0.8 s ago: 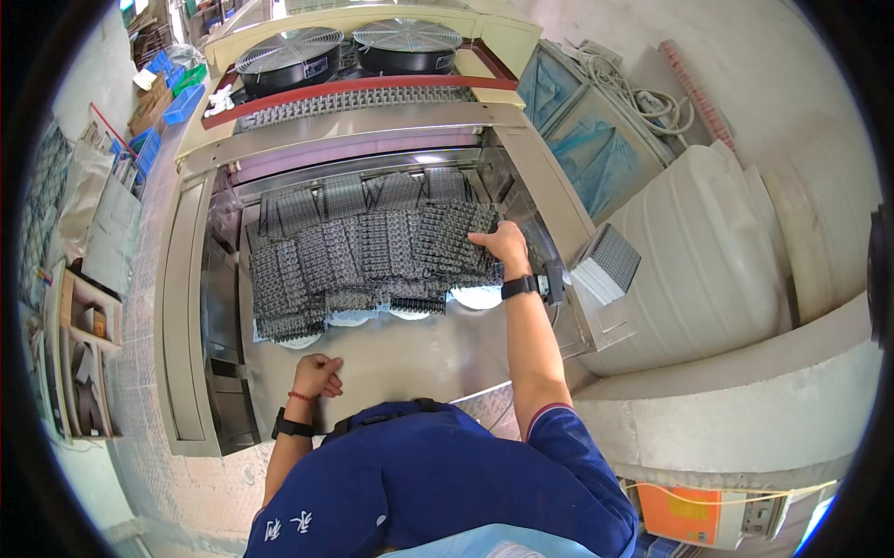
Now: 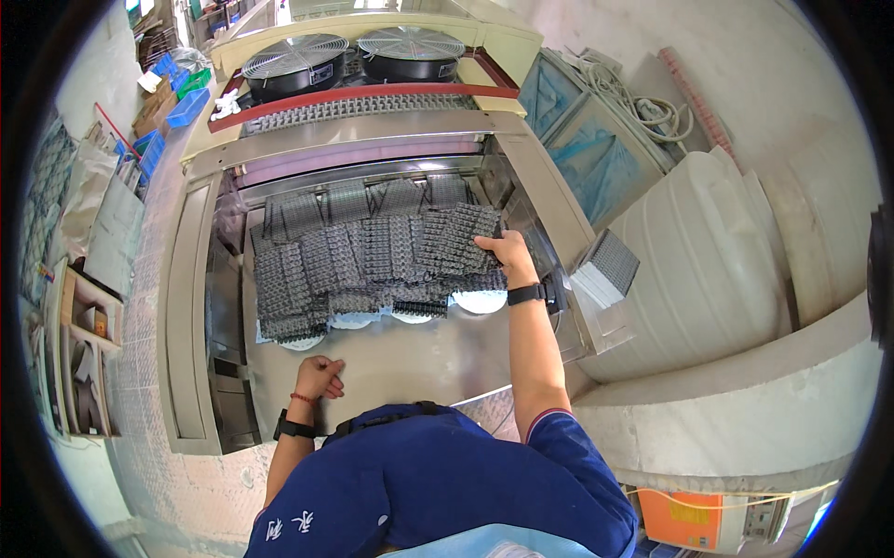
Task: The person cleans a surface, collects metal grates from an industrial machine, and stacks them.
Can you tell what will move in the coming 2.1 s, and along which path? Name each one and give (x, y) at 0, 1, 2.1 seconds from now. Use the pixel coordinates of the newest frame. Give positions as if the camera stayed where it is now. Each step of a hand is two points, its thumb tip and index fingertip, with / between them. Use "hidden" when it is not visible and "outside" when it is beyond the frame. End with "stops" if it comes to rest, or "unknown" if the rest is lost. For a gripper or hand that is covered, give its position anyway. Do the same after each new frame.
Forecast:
dark metal grate: (471, 239) (461, 364) (454, 364)
left hand: (343, 365)/(340, 375) (343, 367)/(340, 374) (396, 381)/(389, 346)
right hand: (482, 244)/(490, 242) (479, 373)/(479, 364) (461, 384)/(461, 359)

